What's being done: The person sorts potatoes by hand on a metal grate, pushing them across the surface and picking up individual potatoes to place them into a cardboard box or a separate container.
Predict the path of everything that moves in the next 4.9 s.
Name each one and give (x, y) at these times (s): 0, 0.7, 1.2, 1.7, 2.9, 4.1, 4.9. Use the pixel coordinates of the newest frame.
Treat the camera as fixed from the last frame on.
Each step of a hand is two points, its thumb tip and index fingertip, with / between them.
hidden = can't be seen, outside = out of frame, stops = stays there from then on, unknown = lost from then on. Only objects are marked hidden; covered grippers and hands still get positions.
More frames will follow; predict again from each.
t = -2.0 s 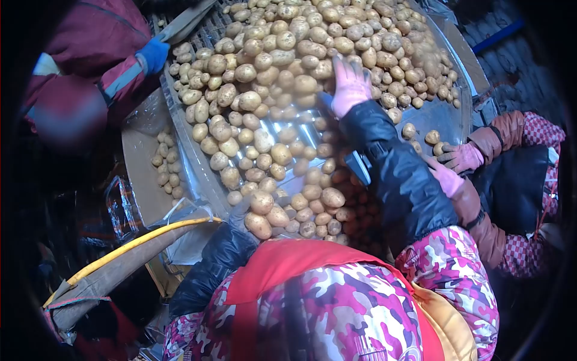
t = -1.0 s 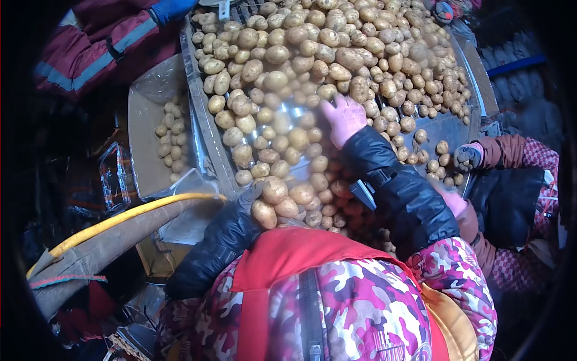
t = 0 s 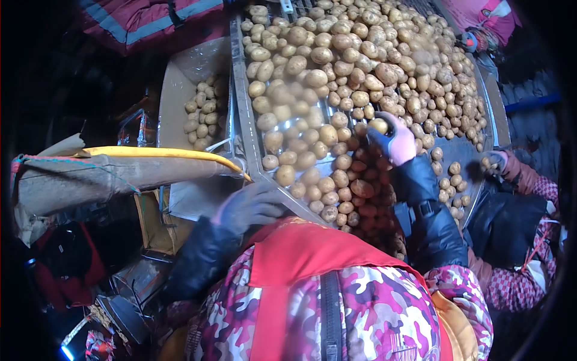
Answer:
handful of round yellow potatoes: (378, 126) (287, 186) (292, 189) (282, 172) (292, 181) hidden hidden
oval yellow potato: hidden hidden hidden (316, 125) (311, 183) hidden hidden
yellow potato: hidden hidden hidden hidden (307, 88) (311, 183) hidden
left hand: (257, 193)/(274, 185) (284, 160)/(306, 165) (289, 160)/(312, 177) (280, 138)/(311, 144) (281, 143)/(318, 161) (320, 194)/(326, 167) (323, 166)/(325, 140)
right hand: (369, 131)/(375, 117) (306, 138)/(296, 126) (259, 81)/(254, 66) (313, 136)/(316, 117) (302, 90)/(299, 90) (342, 200)/(345, 180) (386, 111)/(393, 102)

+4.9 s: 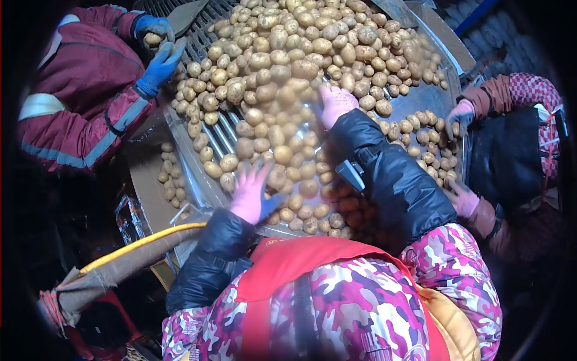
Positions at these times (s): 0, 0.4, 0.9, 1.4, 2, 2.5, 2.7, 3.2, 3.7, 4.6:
large oval potato: (305, 69) (285, 182) (281, 191) (215, 236) hidden hidden hidden hidden hidden hidden
left hand: (278, 189)/(270, 164) (281, 178)/(285, 158) (269, 182)/(285, 167) (204, 231)/(210, 221) (280, 229)/(283, 210) (321, 226)/(337, 207) (321, 225)/(337, 206) (321, 223)/(335, 206) (322, 226)/(335, 206) (325, 83)/(324, 59)
right hand: (318, 106)/(323, 92) (315, 129)/(318, 108) (343, 113)/(358, 97) (341, 148)/(344, 130) (317, 243)/(311, 226) (346, 258)/(349, 243) (343, 255)/(344, 237) (345, 255)/(343, 236) (358, 254)/(352, 244) (362, 250)/(356, 238)

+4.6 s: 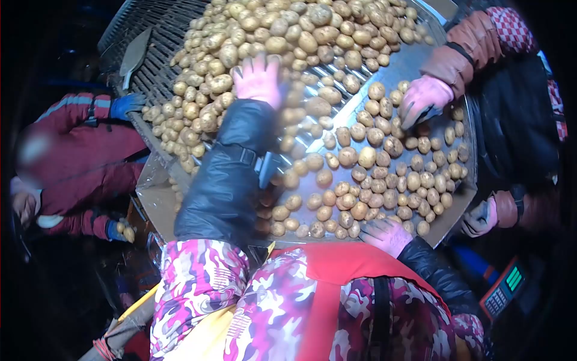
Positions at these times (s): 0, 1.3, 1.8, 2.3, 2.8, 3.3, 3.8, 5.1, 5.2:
large tan potato: (317, 106) (276, 232) (262, 214) (199, 265) hidden hidden hidden hidden hidden
handful of tan potatoes: hidden hidden hidden hidden hidden hidden (267, 209) (263, 226) (253, 227)
oval tan potato: hidden hidden hidden hidden hidden hidden hidden (221, 164) (240, 191)
left hand: (289, 84)/(280, 59) (272, 234)/(285, 212) (253, 207)/(273, 197) (200, 264)/(207, 262) (237, 261)/(249, 252) (286, 205)/(303, 194) (261, 202)/(273, 185) (250, 211)/(274, 195) (231, 206)/(261, 193)
right hand: (372, 247)/(364, 236) (371, 260)/(364, 241) (366, 242)/(362, 231) (326, 202)/(313, 188) (340, 191)/(333, 174) (312, 118)/(311, 98) (243, 167)/(235, 146) (227, 178)/(229, 163) (240, 200)/(238, 182)

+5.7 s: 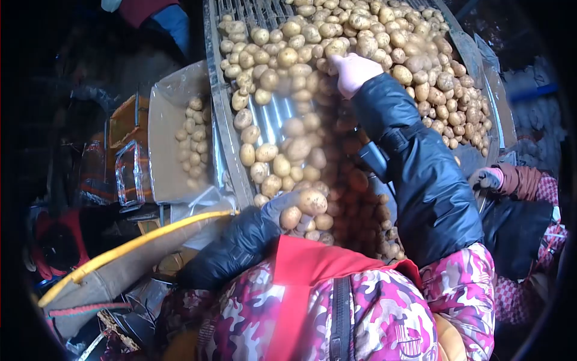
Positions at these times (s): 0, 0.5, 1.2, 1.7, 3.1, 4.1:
handful of tan potatoes: (301, 209) (297, 205) (302, 226) (213, 281) hidden hidden
oval tan potato: (312, 202) (310, 213) (310, 236) (222, 288) hidden hidden
oblong brown potato: hidden (381, 140) (342, 241) (335, 226) (293, 234) (248, 259)
left hand: (313, 200)/(320, 192) (277, 179)/(310, 180) (291, 200)/(314, 199) (213, 288)/(220, 274) (303, 239)/(300, 206) (241, 233)/(263, 227)
right hand: (340, 80)/(337, 69) (345, 169)/(349, 145) (335, 201)/(325, 193) (341, 199)/(320, 209) (334, 228)/(318, 223) (316, 238)/(304, 232)

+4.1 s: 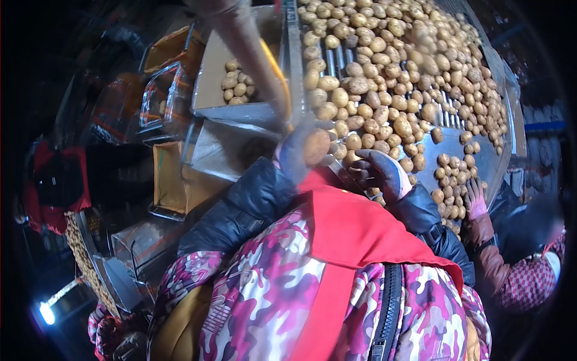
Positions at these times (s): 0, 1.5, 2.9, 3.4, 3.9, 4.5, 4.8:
left hand: (312, 123)/(330, 127) (403, 142)/(406, 114) (408, 127)/(407, 119) (418, 141)/(426, 134) (400, 129)/(407, 152) (395, 147)/(394, 162) (397, 147)/(397, 161)
right hand: (371, 158)/(357, 154) (396, 230)/(412, 216) (445, 163)/(450, 149) (433, 180)/(437, 171) (450, 123)/(452, 116) (446, 96)/(446, 88) (445, 93)/(443, 95)

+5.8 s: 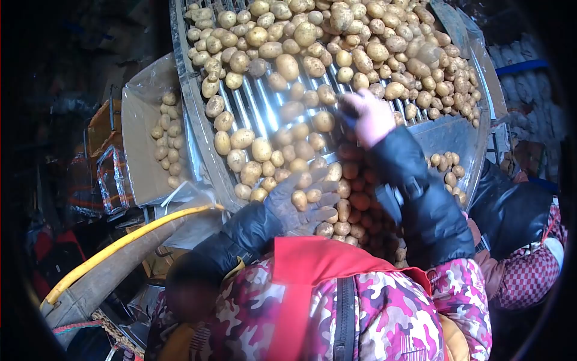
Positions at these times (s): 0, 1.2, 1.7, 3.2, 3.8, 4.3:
handful of small potatoes: (305, 198) (291, 214) (199, 233) hidden hidden hidden
left hand: (303, 172)/(329, 174) (291, 184)/(313, 190) (195, 227)/(199, 221) (332, 132)/(323, 102) (294, 137)/(285, 115) (332, 94)/(324, 69)
right hand: (342, 116)/(339, 104) (347, 156)/(339, 136) (313, 233)/(303, 215) (398, 187)/(415, 170) (347, 161)/(344, 155) (399, 168)/(402, 163)

